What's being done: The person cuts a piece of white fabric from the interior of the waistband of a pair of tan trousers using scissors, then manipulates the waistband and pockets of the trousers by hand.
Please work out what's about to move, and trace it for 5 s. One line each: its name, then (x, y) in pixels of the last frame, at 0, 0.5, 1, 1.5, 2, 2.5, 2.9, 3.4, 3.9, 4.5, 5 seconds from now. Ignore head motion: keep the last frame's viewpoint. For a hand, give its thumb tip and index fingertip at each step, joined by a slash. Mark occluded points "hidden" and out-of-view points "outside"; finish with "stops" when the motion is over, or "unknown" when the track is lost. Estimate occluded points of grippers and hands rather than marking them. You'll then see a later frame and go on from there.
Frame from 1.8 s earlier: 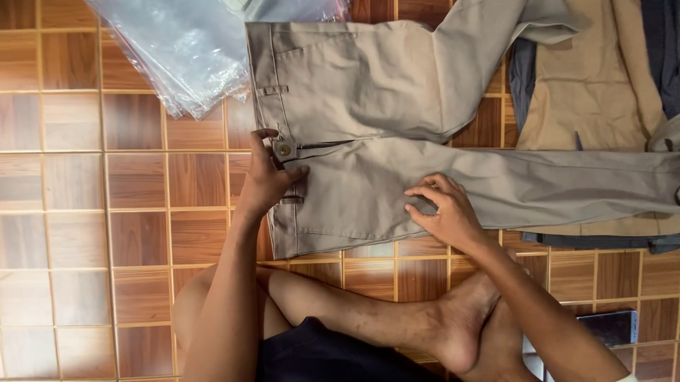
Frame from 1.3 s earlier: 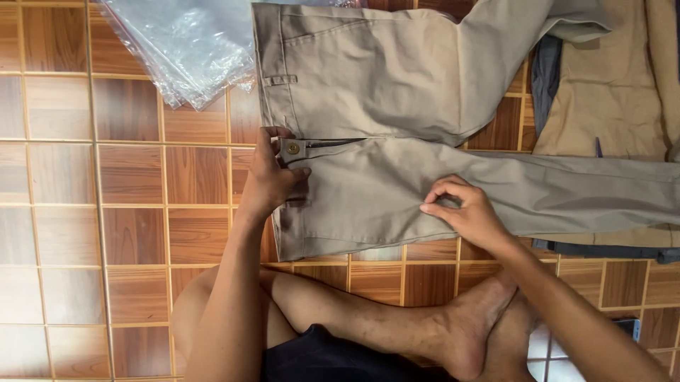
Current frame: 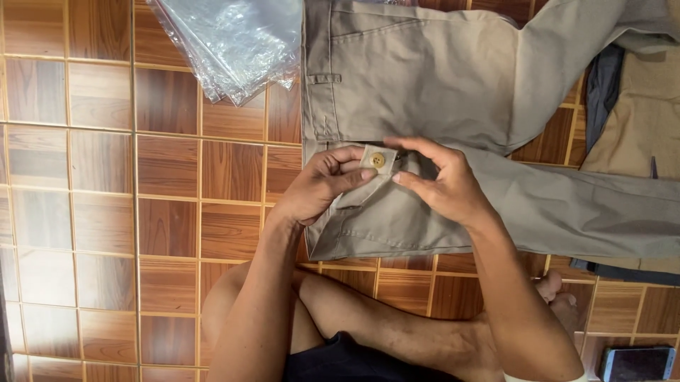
tan trousers: (483, 151) (487, 154) (496, 162) (520, 189) (536, 215) (518, 195) (506, 175) (518, 173) (528, 177) (525, 172) (528, 169)
left hand: (376, 174)/(384, 155) (381, 185)/(392, 178) (404, 198)/(402, 214) (424, 276)/(412, 265) (445, 226)/(430, 214) (434, 229)/(429, 215) (420, 210)/(395, 182) (446, 225)/(422, 193) (409, 194)/(413, 168) (415, 232)/(403, 213) (421, 219)/(413, 195)
right hand: (393, 178)/(389, 141) (442, 179)/(443, 169) (422, 192)/(416, 196) (451, 218)/(447, 197) (444, 246)/(448, 224) (443, 185)/(446, 183) (475, 192)/(466, 187) (454, 202)/(451, 198) (507, 207)/(511, 190) (521, 226)/(522, 192) (486, 240)/(490, 225)

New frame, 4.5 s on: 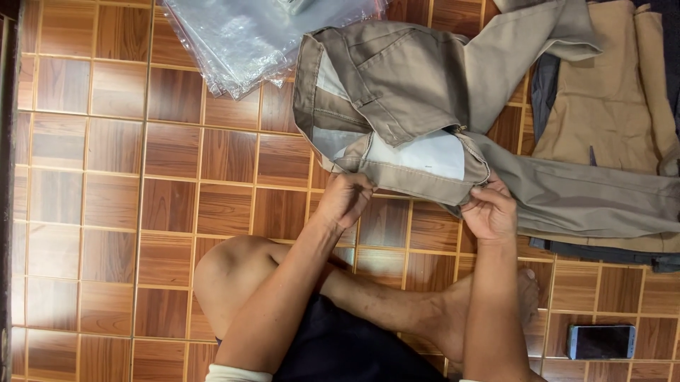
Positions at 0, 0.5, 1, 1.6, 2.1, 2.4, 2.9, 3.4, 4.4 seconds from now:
left hand: (378, 182)/(369, 167) (388, 181)/(381, 163) (410, 182)/(403, 159) (404, 174)/(400, 155) (403, 174)/(398, 152) (403, 176)/(398, 155) (406, 174)/(401, 157) (403, 161)/(385, 144) (400, 169)/(390, 147)
right hand: (475, 191)/(474, 162) (443, 200)/(447, 188) (404, 180)/(411, 170) (402, 167)/(407, 158) (402, 169)/(405, 164) (405, 170)/(408, 166) (405, 169)/(403, 164) (405, 170)/(402, 175) (400, 163)/(405, 155)

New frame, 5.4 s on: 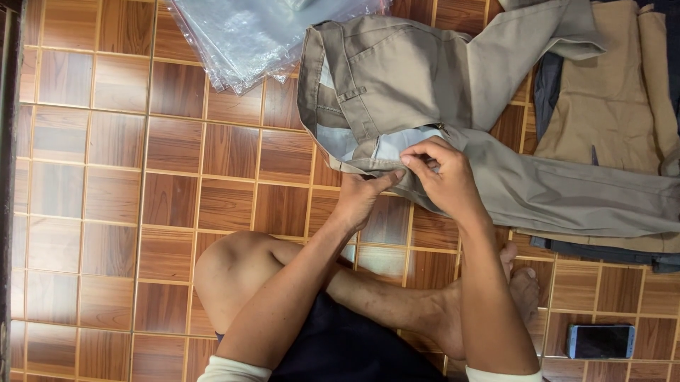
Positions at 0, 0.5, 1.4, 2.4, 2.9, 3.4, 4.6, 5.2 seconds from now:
left hand: (408, 171)/(392, 144) (404, 162)/(390, 145) (405, 175)/(393, 148) (399, 163)/(388, 149) (393, 165)/(390, 153) (395, 170)/(396, 158) (401, 154)/(387, 142) (387, 163)/(385, 155)
right hand: (404, 158)/(402, 151) (416, 136)/(407, 137) (407, 174)/(412, 153) (404, 168)/(401, 164) (403, 169)/(401, 166) (404, 152)/(404, 150) (426, 141)/(425, 130) (588, 157)/(597, 155)

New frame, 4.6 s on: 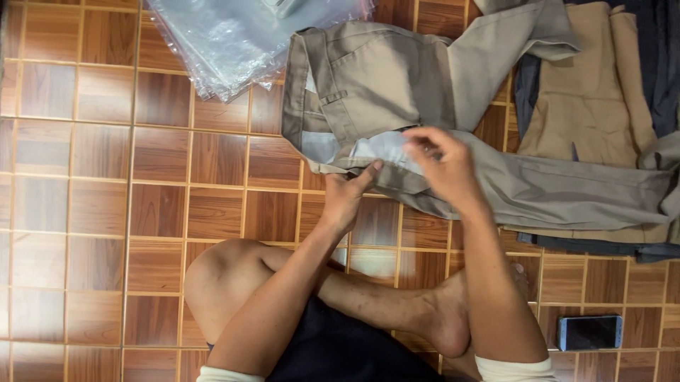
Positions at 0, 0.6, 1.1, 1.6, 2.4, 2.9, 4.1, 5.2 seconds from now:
tan trousers: (455, 127) (451, 127) (452, 129) (449, 133) (463, 128) (472, 141) (454, 128) (463, 140)
black-handled scissors: (575, 153) (573, 145) (589, 150) (538, 152) (429, 156) (447, 172) (409, 158) (411, 209)
left hand: (387, 157)/(373, 146) (374, 166)/(372, 159) (366, 163)/(363, 160) (365, 169)/(357, 155) (348, 189)/(345, 193) (361, 152)/(349, 141) (351, 186)/(354, 172) (357, 185)/(359, 178)
right hand: (411, 144)/(410, 134) (568, 154)/(577, 152) (590, 151)/(590, 154) unknown

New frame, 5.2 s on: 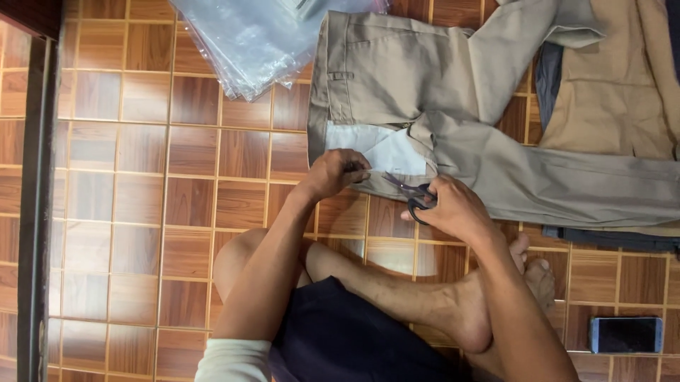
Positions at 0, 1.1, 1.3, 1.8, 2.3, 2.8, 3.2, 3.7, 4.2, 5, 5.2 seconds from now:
black-handled scissors: (412, 192) (411, 190) (407, 192) (395, 193) (391, 191) (397, 186) (431, 166) (413, 158) stops
left hand: (366, 174)/(368, 168) (368, 171)/(366, 171) (368, 171)/(366, 172) (365, 170)/(363, 172) (366, 171)/(363, 172) (330, 144)/(330, 144) (252, 132)/(229, 106) (372, 180)/(374, 168) (375, 177)/(379, 170) (382, 176)/(383, 169) (381, 176)/(382, 171)
right hand: (411, 212)/(429, 200) (411, 213)/(426, 207) (406, 213)/(422, 209) (397, 212)/(411, 209) (392, 209)/(405, 208) (403, 204)/(418, 209) (426, 177)/(433, 165) (394, 172)/(402, 163) stops

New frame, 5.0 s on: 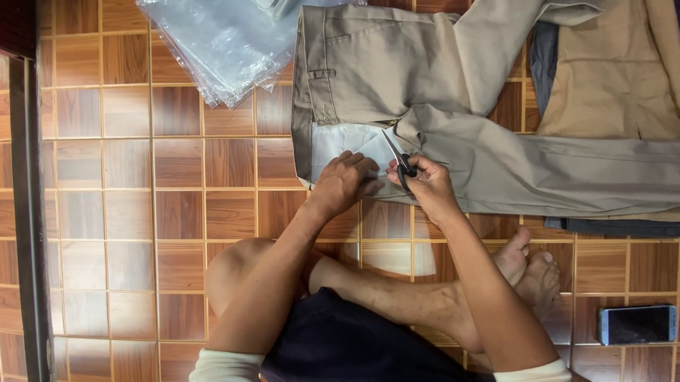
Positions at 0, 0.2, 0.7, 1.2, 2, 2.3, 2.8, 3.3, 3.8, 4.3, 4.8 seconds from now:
tan trousers: (459, 119) (459, 118) (468, 122) (464, 121) (462, 117) (462, 117) (450, 118) (446, 122) (444, 121) (452, 124) (451, 119)
black-handled scissors: (401, 162) (401, 161) (408, 163) (404, 162) (403, 167) (412, 160) (467, 146) (463, 177) (468, 174) stops
left hand: (373, 179)/(374, 172) (373, 180)/(374, 175) (375, 175)/(376, 174) (372, 187)/(377, 175) (365, 182)/(371, 175) (364, 180)/(372, 176) (367, 175)/(367, 174) (361, 169)/(362, 170) (368, 166)/(365, 163) (334, 170)/(344, 159) (365, 178)/(370, 143)
right hand: (384, 175)/(393, 166) (385, 175)/(394, 166) (391, 174)/(401, 164) (389, 175)/(399, 166) (384, 179)/(394, 167) (393, 163)/(395, 160) (456, 162)/(463, 160) (459, 160)/(471, 171) (394, 155)/(398, 151) (402, 170)/(417, 143) (382, 161)/(410, 138)

